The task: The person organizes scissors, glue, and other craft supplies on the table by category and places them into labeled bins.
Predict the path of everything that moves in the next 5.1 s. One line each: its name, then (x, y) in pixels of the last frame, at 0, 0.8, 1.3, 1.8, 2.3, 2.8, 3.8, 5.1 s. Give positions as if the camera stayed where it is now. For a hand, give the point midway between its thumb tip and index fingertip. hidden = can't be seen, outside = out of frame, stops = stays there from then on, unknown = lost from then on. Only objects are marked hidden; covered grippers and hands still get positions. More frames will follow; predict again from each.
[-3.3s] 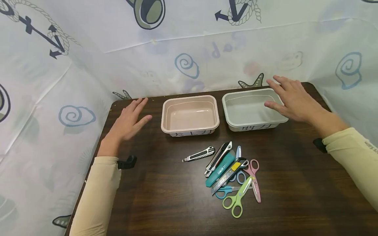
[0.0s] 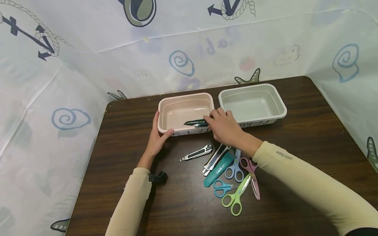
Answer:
small silver utility knife: (197, 153) (197, 153) (197, 153) (197, 153) (197, 153) (196, 154) (197, 158) (197, 123)
right hand: (201, 122) (188, 123) (191, 125) (188, 124) (188, 145) (195, 151) (196, 153) (198, 121)

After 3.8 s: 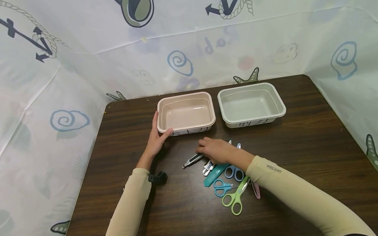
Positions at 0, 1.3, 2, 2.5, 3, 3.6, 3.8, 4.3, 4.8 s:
small silver utility knife: (196, 158) (196, 123) (192, 124) (190, 124) (191, 116) stops
large silver and black utility knife: (210, 167) (210, 167) (210, 167) (210, 167) (210, 167) (210, 167) (210, 167) (227, 156) (227, 156)
right hand: (196, 153) (197, 121) (191, 122) (192, 122) (196, 130) (209, 147) (212, 148) (212, 150) (215, 153)

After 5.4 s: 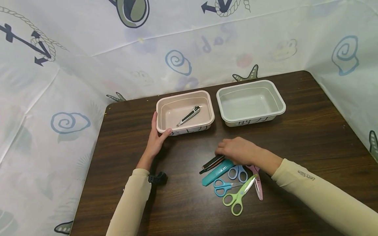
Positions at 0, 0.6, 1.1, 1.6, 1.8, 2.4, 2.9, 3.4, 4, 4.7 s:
large silver and black utility knife: (216, 160) (209, 151) (203, 124) (196, 119) (193, 119) stops
right hand: (216, 156) (209, 148) (205, 122) (195, 116) (190, 116) (187, 118) (191, 117) (193, 117) (203, 148) (211, 170)

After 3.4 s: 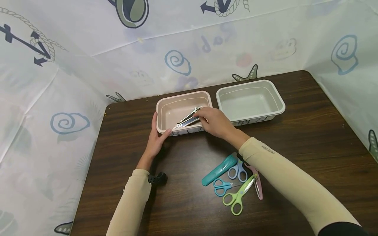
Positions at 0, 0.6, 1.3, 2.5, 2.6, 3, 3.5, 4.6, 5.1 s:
teal utility knife: (220, 170) (220, 170) (218, 171) (208, 168) (205, 165) (195, 144) (190, 123) stops
right hand: (192, 117) (203, 148) (211, 170) (205, 165) (202, 162) (194, 142) (189, 122) (188, 120) (197, 128)

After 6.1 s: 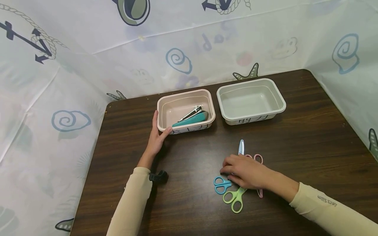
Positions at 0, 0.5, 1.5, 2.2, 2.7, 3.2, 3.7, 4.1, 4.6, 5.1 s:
small turquoise scissors: (226, 184) (226, 185) (217, 172) (236, 120) (239, 112) (240, 115) (238, 111) stops
right hand: (219, 175) (221, 183) (212, 170) (231, 119) (236, 111) (237, 111) (236, 112) (233, 127) (232, 170) (235, 186)

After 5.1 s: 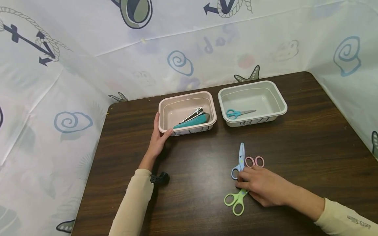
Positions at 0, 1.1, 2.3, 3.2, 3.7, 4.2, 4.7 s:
green scissors: (240, 195) (237, 191) (257, 112) (253, 114) stops
right hand: (237, 188) (237, 183) (260, 111) (260, 111) (263, 114) (246, 146) (239, 156)

